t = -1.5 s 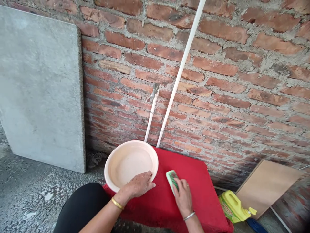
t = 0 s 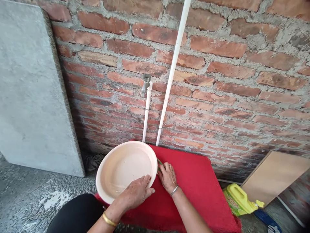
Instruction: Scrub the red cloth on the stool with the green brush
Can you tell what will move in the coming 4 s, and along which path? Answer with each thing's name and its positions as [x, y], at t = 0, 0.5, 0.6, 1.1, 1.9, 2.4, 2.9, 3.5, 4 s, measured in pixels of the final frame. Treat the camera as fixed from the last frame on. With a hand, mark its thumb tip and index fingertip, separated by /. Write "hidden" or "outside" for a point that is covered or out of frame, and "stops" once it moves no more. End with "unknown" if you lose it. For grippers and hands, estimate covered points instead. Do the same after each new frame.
green scrub brush: [159, 165] [202, 159] [209, 164] [164, 160] [221, 181] [160, 178] [205, 180] [171, 192] [192, 195]
right hand: [159, 170]/[158, 166] [201, 161]/[202, 157] [210, 165]/[212, 163] [167, 163]/[166, 159] [221, 180]/[224, 178] [163, 181]/[161, 178] [206, 183]/[206, 179] [175, 199]/[173, 192] [193, 200]/[193, 193]

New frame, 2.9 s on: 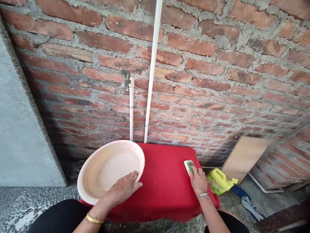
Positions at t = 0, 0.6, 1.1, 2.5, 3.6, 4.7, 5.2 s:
green scrub brush: [190, 168] [159, 184] [178, 183] [201, 188] [204, 188] [177, 186] [174, 184]
right hand: [191, 170]/[191, 167] [162, 189]/[161, 183] [179, 187]/[179, 181] [200, 190]/[201, 185] [206, 188]/[206, 186] [186, 187]/[191, 181] [173, 189]/[173, 183]

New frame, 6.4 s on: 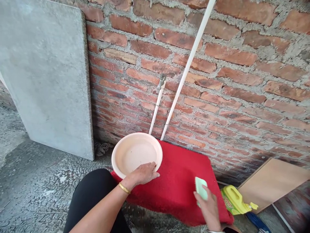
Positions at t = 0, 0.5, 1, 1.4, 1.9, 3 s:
green scrub brush: [201, 190] [182, 177] [169, 179] [158, 182] [215, 191] [198, 197]
left hand: [158, 174]/[155, 170] [158, 174]/[155, 171] [157, 174]/[155, 171] [157, 174]/[155, 170] [157, 174]/[155, 170] [177, 171]/[175, 173]
right hand: [197, 192]/[201, 186] [181, 182]/[181, 175] unknown

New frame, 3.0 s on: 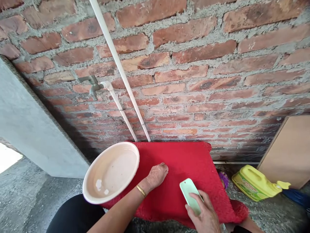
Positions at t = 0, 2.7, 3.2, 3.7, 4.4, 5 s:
green scrub brush: [192, 196] hidden hidden [163, 177] [171, 166] [177, 159]
left hand: [166, 171]/[166, 174] [121, 158]/[121, 161] [125, 155]/[127, 155] [129, 154]/[131, 153] [129, 154]/[129, 154] [128, 154]/[129, 154]

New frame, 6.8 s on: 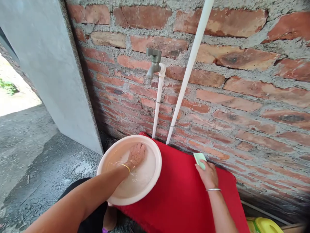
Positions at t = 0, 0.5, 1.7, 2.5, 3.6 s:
green scrub brush: [201, 161] [203, 174] [172, 191] outside outside
left hand: [144, 149]/[145, 150] [144, 150]/[144, 149] [144, 149]/[143, 149] [127, 177]/[128, 170] [144, 149]/[143, 149]
right hand: [198, 164]/[199, 161] [191, 175]/[193, 171] [168, 200]/[169, 191] outside/[235, 230] outside

